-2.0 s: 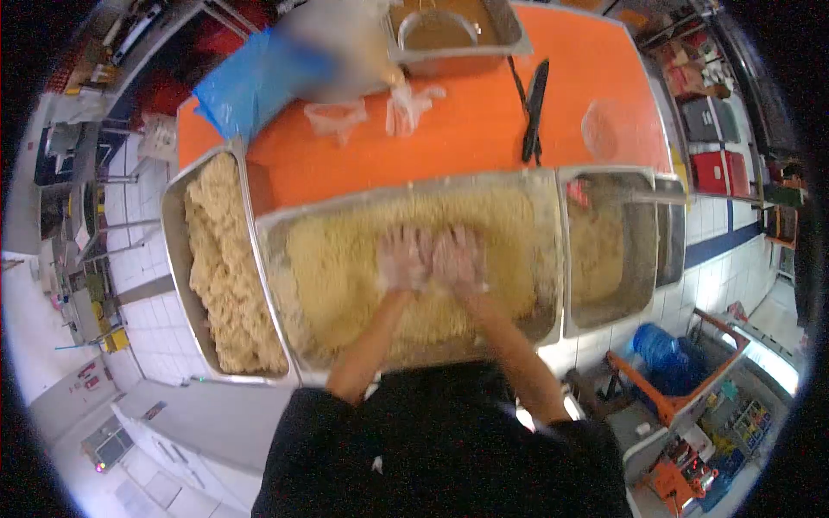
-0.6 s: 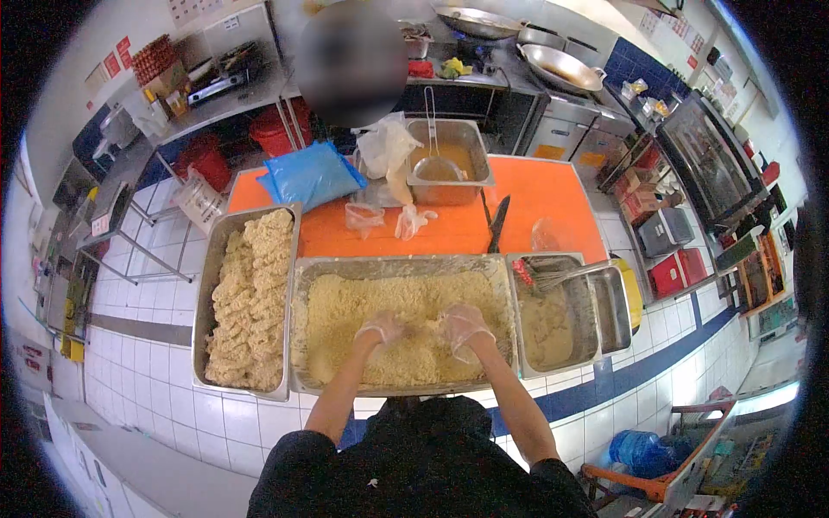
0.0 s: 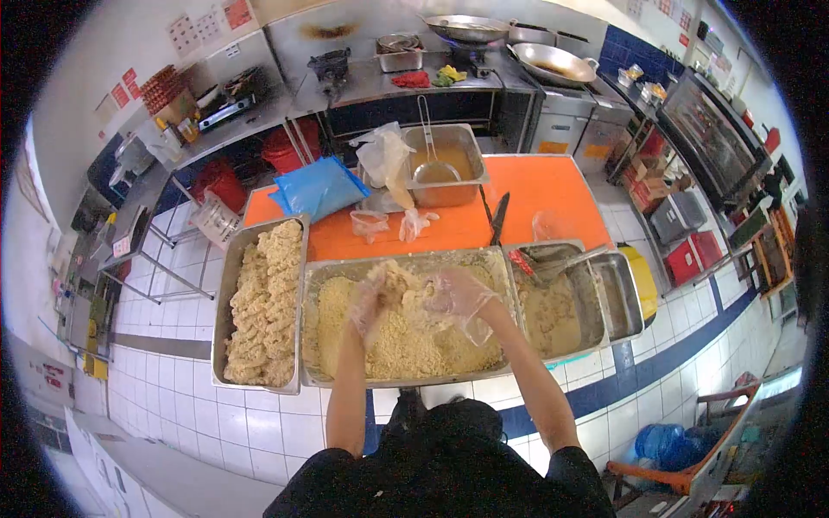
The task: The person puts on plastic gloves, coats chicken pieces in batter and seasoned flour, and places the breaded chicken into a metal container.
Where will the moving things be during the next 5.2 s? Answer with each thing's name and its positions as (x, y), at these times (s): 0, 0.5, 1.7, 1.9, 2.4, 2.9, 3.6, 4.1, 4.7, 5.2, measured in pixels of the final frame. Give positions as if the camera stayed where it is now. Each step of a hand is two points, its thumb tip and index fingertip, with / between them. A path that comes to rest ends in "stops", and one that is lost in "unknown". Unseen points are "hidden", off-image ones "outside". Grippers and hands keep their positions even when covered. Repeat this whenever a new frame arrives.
red-handled metal tongs: (535, 269) (535, 269) (535, 269) (527, 266) (527, 297) (567, 279) (543, 300) (540, 290) (540, 295) (545, 300)
breaded chicken clump: (399, 287) (319, 299) hidden hidden hidden hidden hidden hidden hidden hidden
left hand: (380, 275)/(389, 276) (314, 282)/(321, 276) (432, 323)/(424, 318) (459, 321)/(451, 312) (528, 275)/(524, 274) (588, 251)/(577, 266) (557, 271)/(552, 279) (555, 253)/(552, 265) (557, 267)/(550, 270) (557, 283)/(550, 287)
right hand: (428, 307)/(429, 286) (447, 300)/(456, 294) (523, 286)/(525, 286) (532, 273)/(530, 273) (549, 303)/(552, 291) (598, 310)/(600, 308) (595, 313)/(595, 311) stops

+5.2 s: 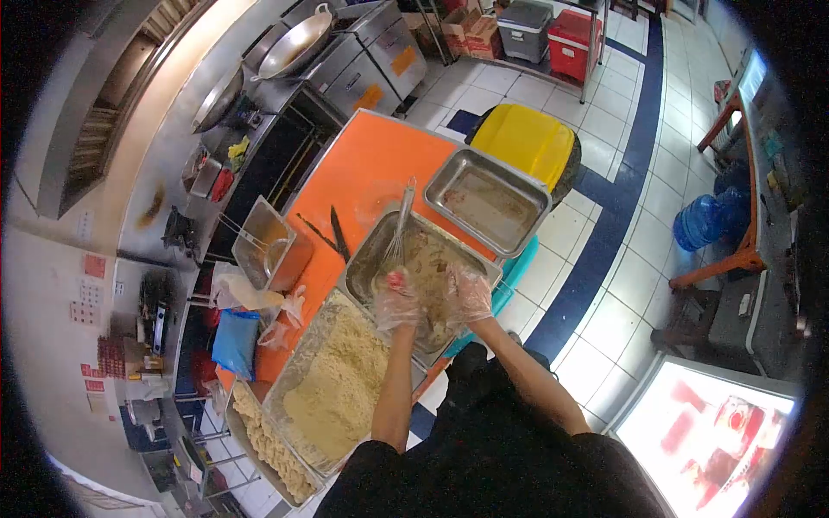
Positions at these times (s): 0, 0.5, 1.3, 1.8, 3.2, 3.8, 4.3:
red-handled metal tongs: (405, 297) (376, 308) (327, 382) (406, 265) (385, 265) (409, 293) (236, 339)
coated chicken piece: hidden (417, 321) (369, 368) hidden hidden hidden (363, 366)
coated chicken piece: hidden hidden hidden hidden hidden (436, 320) (320, 333)
left hand: (393, 280)/(394, 287) (354, 281)/(354, 287) (298, 373)/(310, 376) (409, 241)/(404, 257) (376, 237)/(376, 253) (384, 265)/(389, 273) (179, 330)/(198, 330)

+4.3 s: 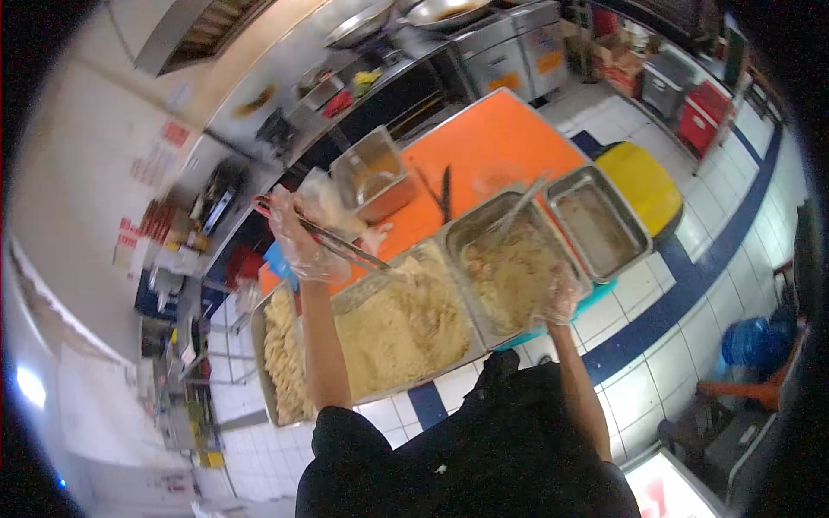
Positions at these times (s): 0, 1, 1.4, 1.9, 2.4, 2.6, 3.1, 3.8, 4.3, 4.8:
red-handled metal tongs: (330, 238) (474, 234) stops
coated chicken piece: (421, 324) (421, 324) (421, 324) hidden hidden hidden hidden (400, 321) hidden hidden
coated chicken piece: (407, 271) (397, 325) (397, 325) hidden hidden hidden hidden (386, 326) hidden hidden
left hand: (284, 200)/(303, 209) (415, 265)/(414, 265) (359, 371)/(357, 371) (380, 347)/(387, 336) (382, 306)/(380, 304) (391, 308)/(389, 309) (408, 318)/(393, 314) (374, 320)/(385, 317) (386, 363)/(385, 362) (367, 303)/(359, 298)
right hand: (552, 277)/(557, 264) (497, 293)/(500, 285) (441, 336)/(443, 333) (446, 340)/(448, 337) (408, 305)/(410, 295) (411, 316)/(412, 302) (417, 316)/(419, 302) (394, 308)/(403, 309) (428, 349)/(440, 330) (395, 304)/(396, 293)

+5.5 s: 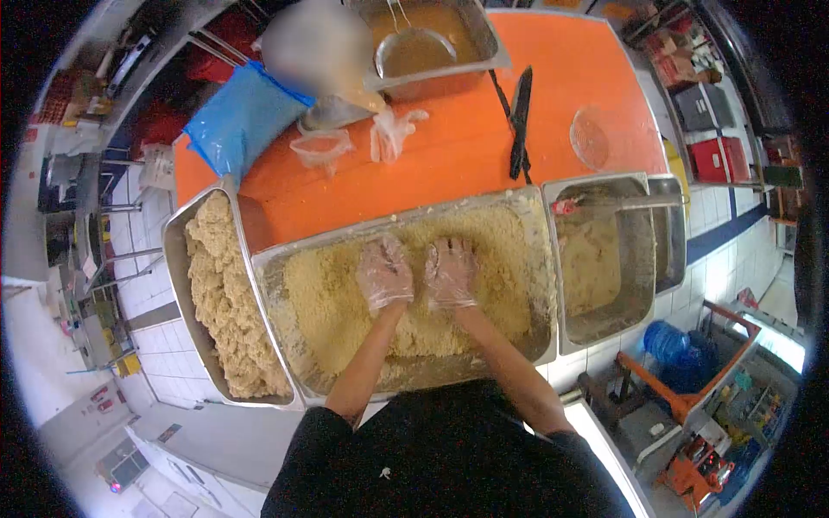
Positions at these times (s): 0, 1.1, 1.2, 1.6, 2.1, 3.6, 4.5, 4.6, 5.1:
red-handled metal tongs: (583, 210) (583, 210) (583, 210) (583, 210) (583, 210) (583, 210) (582, 226) (596, 258) (600, 262)
coated chicken piece: hidden (447, 296) (445, 299) (467, 301) (424, 358) hidden hidden hidden hidden
coated chicken piece: hidden (408, 290) (408, 295) (389, 302) (406, 349) hidden hidden hidden hidden
left hand: (405, 254)/(390, 250) (406, 297)/(394, 285) (410, 298)/(397, 286) (386, 323)/(388, 298) (387, 353)/(400, 314) (439, 286)/(434, 289) (590, 272)/(572, 264) (601, 279)/(586, 263) (635, 252)/(619, 253)
right hand: (430, 256)/(441, 241) (449, 296)/(454, 277) (451, 300)/(454, 279) (478, 322)/(477, 296) (430, 370)/(426, 332) (489, 328)/(476, 314) (589, 240)/(592, 227) (607, 272)/(612, 255) (644, 298)/(642, 291)

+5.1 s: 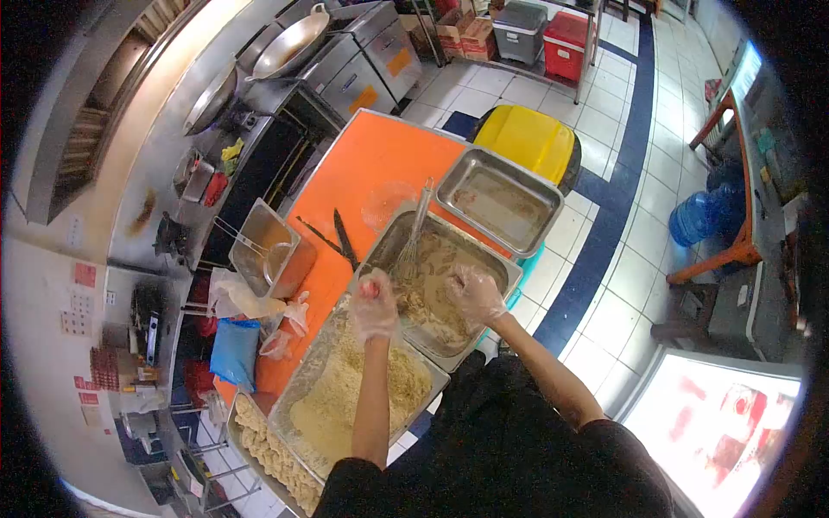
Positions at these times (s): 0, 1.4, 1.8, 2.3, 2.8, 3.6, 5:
red-handled metal tongs: (387, 300) (392, 287) (397, 305) (399, 285) (425, 303) (431, 290) (401, 273)
left hand: (383, 277)/(383, 287) (372, 260)/(371, 272) (388, 275)/(391, 283) (387, 256)/(393, 266) (422, 274)/(414, 284) (434, 262)/(429, 272) (387, 244)/(394, 255)
right hand: (451, 283)/(454, 277) (472, 269)/(476, 267) (473, 270)/(478, 264) (475, 267)/(478, 264) (473, 267)/(476, 267) stops

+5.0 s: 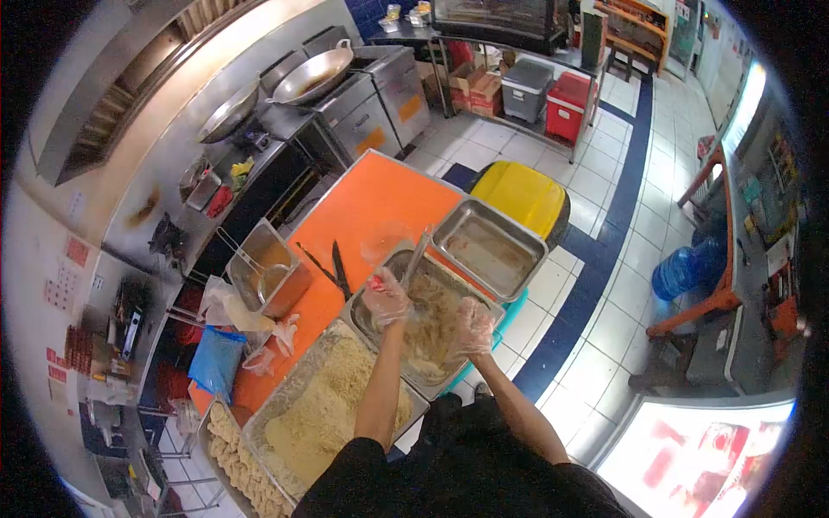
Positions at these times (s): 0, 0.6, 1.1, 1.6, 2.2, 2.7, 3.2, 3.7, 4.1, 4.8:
red-handled metal tongs: (395, 302) (340, 329) (329, 418) (405, 319) (397, 321) (400, 310) (387, 326) (237, 396) (309, 423) (342, 345)
coated chicken piece: hidden (404, 348) (369, 419) hidden hidden hidden hidden (367, 404) stops
coated chicken piece: hidden hidden hidden hidden hidden (432, 326) (440, 337) (294, 374) (344, 395) (295, 425)
left hand: (386, 273)/(390, 285) (293, 302)/(310, 308) (294, 411)/(298, 416) (404, 295)/(405, 304) (393, 299)/(389, 302) (402, 289)/(398, 294) (352, 298)/(364, 304) (199, 408)/(198, 389) (284, 425)/(298, 425) (315, 383)/(312, 374)

